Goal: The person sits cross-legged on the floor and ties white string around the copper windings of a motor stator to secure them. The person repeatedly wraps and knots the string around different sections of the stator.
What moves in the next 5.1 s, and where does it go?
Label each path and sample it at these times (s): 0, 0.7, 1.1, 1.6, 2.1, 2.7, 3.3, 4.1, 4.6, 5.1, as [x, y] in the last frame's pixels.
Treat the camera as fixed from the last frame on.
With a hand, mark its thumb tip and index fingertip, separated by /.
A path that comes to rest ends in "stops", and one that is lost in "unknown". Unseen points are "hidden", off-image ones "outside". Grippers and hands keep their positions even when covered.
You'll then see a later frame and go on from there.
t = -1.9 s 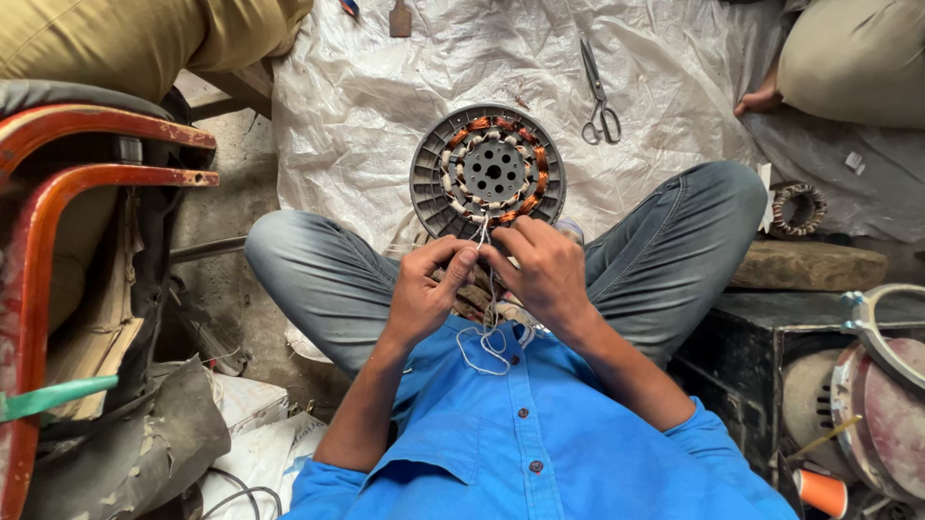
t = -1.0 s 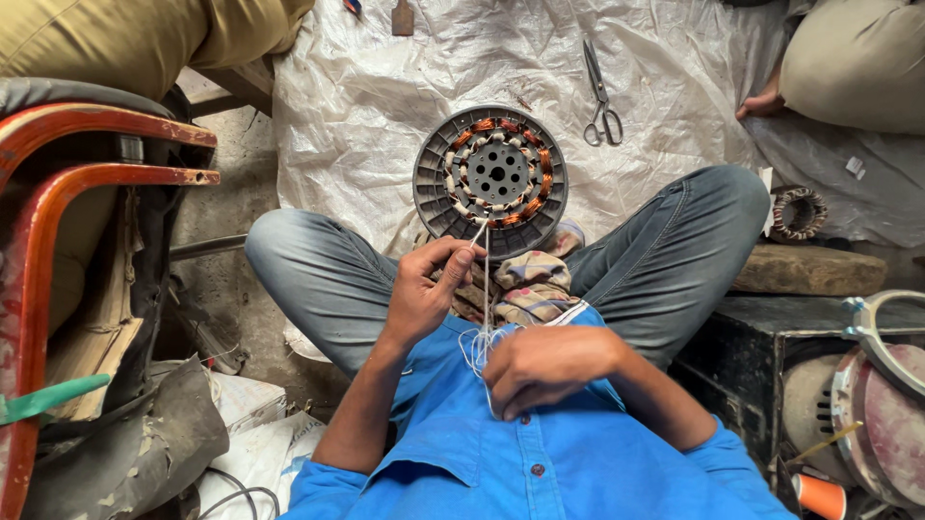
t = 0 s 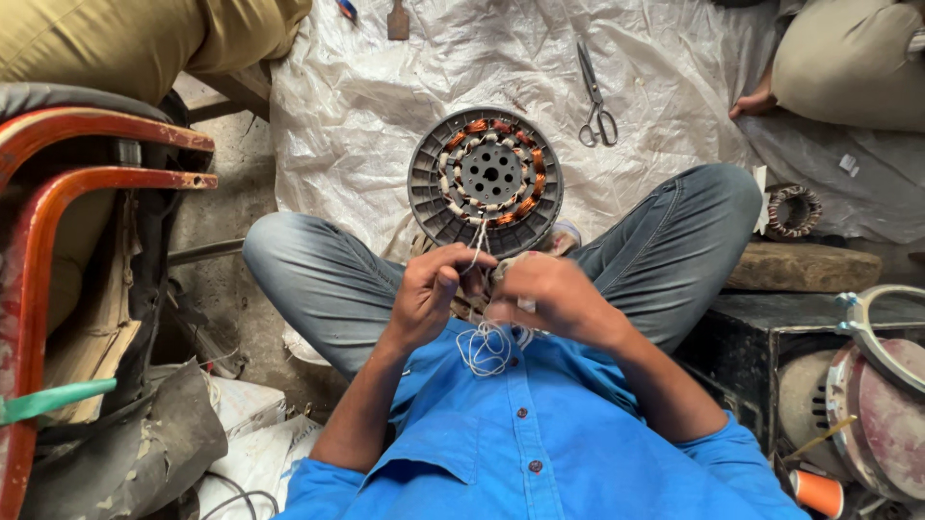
white string: [484, 332] [482, 308] [486, 309] [492, 313] [489, 319] [486, 321] [485, 330] [487, 313] stops
left hand: [450, 274]/[490, 265] [478, 239]/[468, 234] [484, 243]/[484, 229] [483, 212]/[484, 203] [475, 208]/[477, 199] [491, 229]/[486, 204] [484, 214]/[479, 205] [477, 226]/[478, 210] [478, 230]/[479, 212] [481, 233]/[487, 214]
right hand: [493, 323]/[508, 308] [490, 342]/[487, 329] [507, 379]/[508, 367] [497, 261]/[506, 244] [484, 272]/[486, 260] [484, 297]/[483, 285] [479, 295]/[479, 283] [504, 268]/[503, 271] [509, 266]/[507, 273] [514, 268]/[513, 277]

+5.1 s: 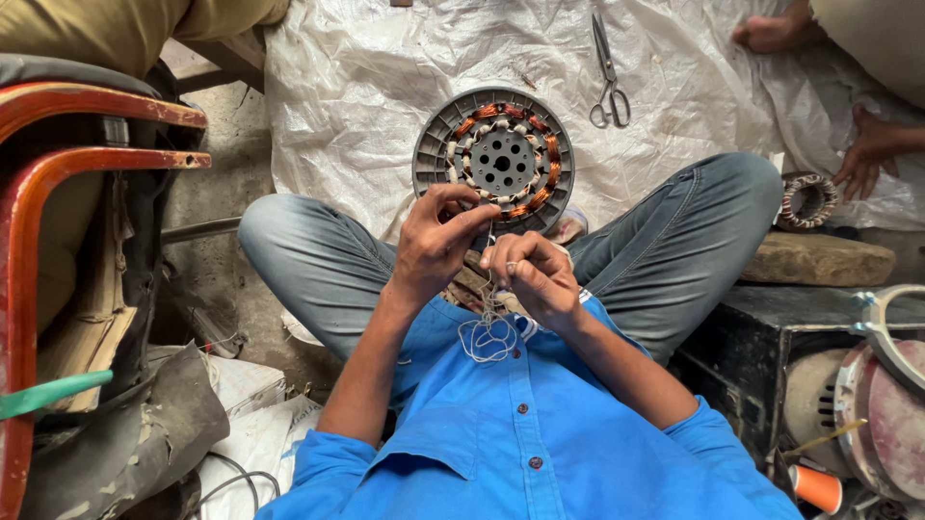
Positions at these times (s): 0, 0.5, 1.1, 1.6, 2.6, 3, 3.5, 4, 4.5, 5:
white string: [488, 311] [490, 310] [488, 310] [493, 318] [483, 316] [491, 331] [463, 247] [452, 247] [487, 277] [474, 239]
left hand: [486, 226]/[494, 207] [488, 225]/[492, 209] [484, 227]/[490, 208] [497, 296]/[494, 280] [334, 270]/[340, 275] [497, 330]/[485, 264] [351, 247]/[331, 229] [322, 251]/[336, 244] [493, 289]/[493, 266] [440, 268]/[410, 227]
right hand: [522, 266]/[519, 274] [546, 253]/[537, 265] [501, 314]/[504, 303] [596, 293]/[583, 297] [576, 267]/[578, 254] [515, 306]/[518, 292] [555, 274]/[560, 263] [556, 257]/[555, 244] [503, 283]/[505, 271] [515, 279]/[518, 268]

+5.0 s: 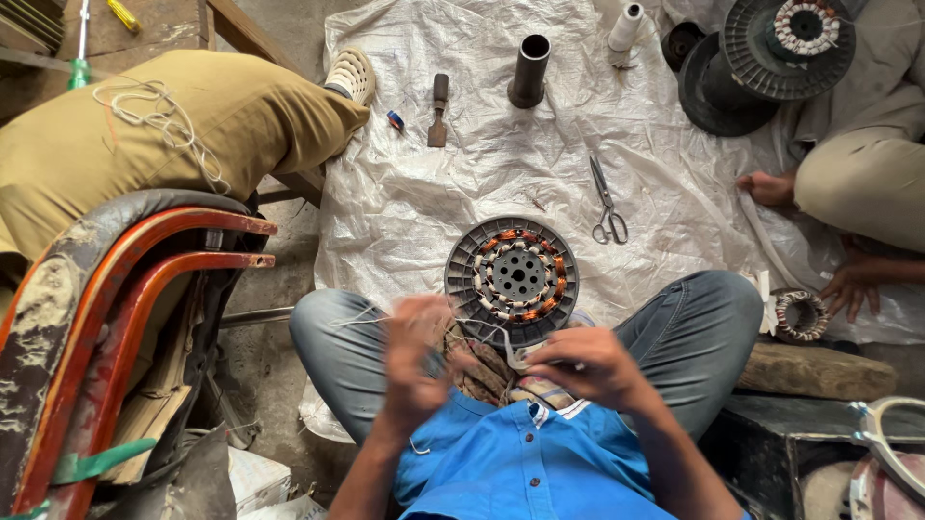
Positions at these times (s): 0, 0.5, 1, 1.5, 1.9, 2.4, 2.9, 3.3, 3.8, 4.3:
white string: [499, 332] [483, 348] [498, 426] [519, 386] [518, 381] [516, 382] [518, 394] [516, 400] [517, 405] [510, 404]
left hand: [470, 355]/[448, 319] [396, 356]/[413, 349] [387, 464]/[421, 456] [522, 361]/[528, 348] [516, 368]/[513, 355] [511, 355]/[507, 340] [505, 323]/[501, 313] [505, 330]/[493, 315] [497, 325]/[490, 320] [508, 341]/[503, 335]
right hand: [534, 370]/[536, 360] [575, 346]/[574, 335] [588, 319]/[585, 309] [567, 354]/[565, 347] [539, 352]/[534, 330] [530, 361]/[531, 346] [550, 320]/[560, 319] [542, 310]/[550, 309] [537, 304]/[539, 299] [527, 315]/[531, 295]

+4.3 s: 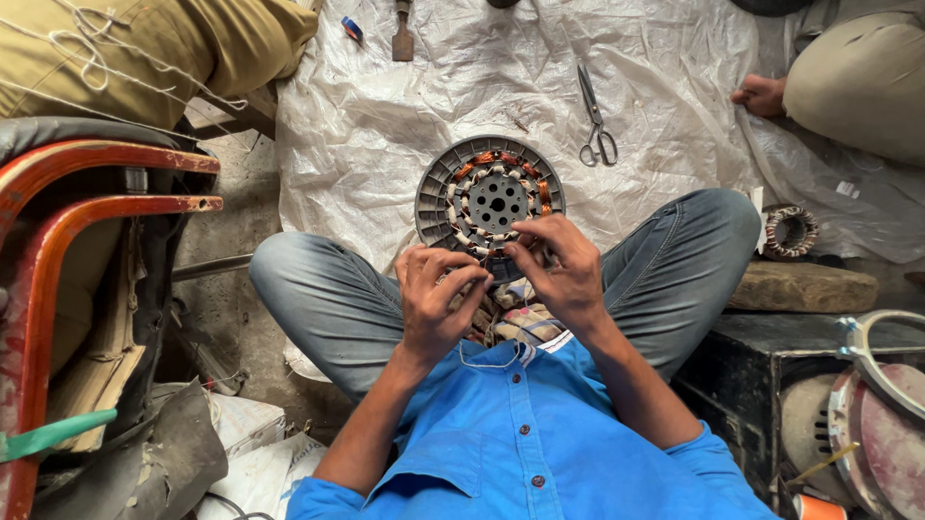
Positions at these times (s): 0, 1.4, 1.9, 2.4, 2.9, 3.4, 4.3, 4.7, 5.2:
white string: [491, 347] [453, 281] [503, 260] [496, 274] [487, 299] [492, 336] [493, 352] [486, 340] [491, 358]
left hand: [488, 281]/[481, 274] [481, 303]/[498, 299] [477, 299]/[491, 292] [472, 292]/[485, 286] [473, 291]/[484, 283] [469, 298]/[480, 289] [475, 304]/[489, 299] [470, 300]/[484, 293] [466, 300]/[480, 295]
right hand: [508, 251]/[512, 229] [540, 330]/[533, 328] [663, 241]/[681, 229] [500, 300]/[511, 294] [494, 285]/[508, 268] [535, 451]/[530, 434] [491, 285]/[507, 272] [488, 350]/[498, 340] [489, 278]/[509, 271]

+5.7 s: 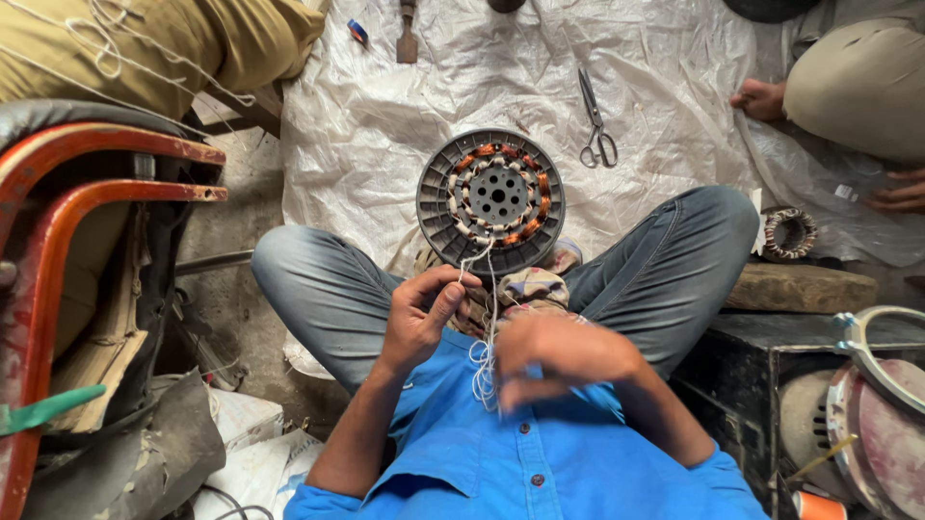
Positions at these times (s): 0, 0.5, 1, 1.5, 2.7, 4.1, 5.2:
left hand: [462, 289]/[476, 283] [478, 304]/[489, 296] [472, 274]/[487, 271] [472, 254]/[473, 240] [479, 306]/[483, 283] [482, 248]/[486, 232] [481, 242]/[480, 231]
right hand: [512, 411]/[512, 394] [482, 304]/[488, 292] [493, 290]/[509, 265] [490, 293]/[489, 280] [496, 301]/[498, 295] [495, 286]/[493, 278] [507, 257]/[498, 266]

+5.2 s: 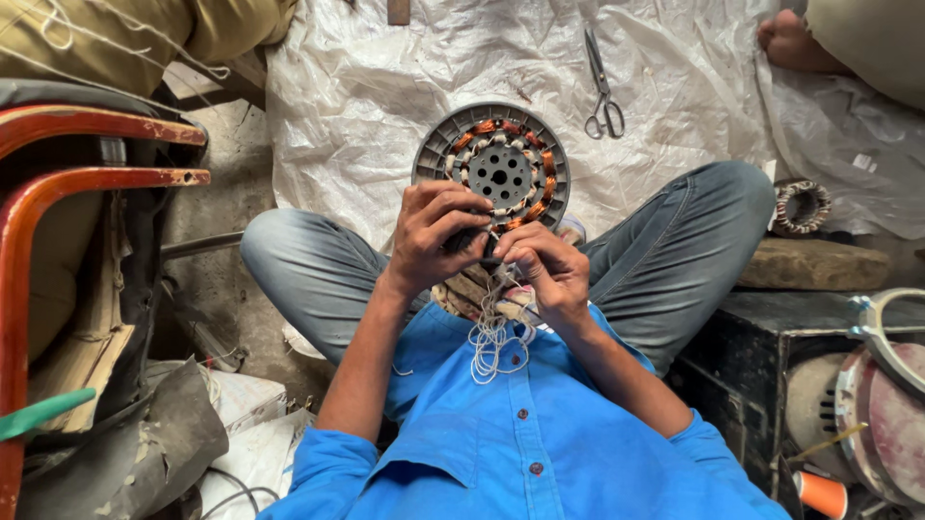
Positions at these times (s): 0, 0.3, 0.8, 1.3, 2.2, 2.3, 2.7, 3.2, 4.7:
white string: [493, 329] [490, 327] [491, 331] [489, 329] [497, 343] [502, 351] [479, 248] [490, 308] [469, 260]
left hand: [484, 232]/[482, 221] [485, 238]/[485, 223] [481, 236]/[487, 221] [481, 234]/[482, 219] [497, 314]/[489, 272] [512, 329]/[506, 273] [360, 264]/[374, 255] [436, 282]/[447, 283] [385, 270]/[391, 273]
right hand: [511, 250]/[502, 259] [504, 231]/[495, 236] [502, 285]/[492, 286] [487, 306]/[486, 304] [587, 279]/[582, 272] [547, 306]/[541, 296] [577, 244]/[583, 233] [527, 270]/[529, 256] [542, 259]/[546, 245]

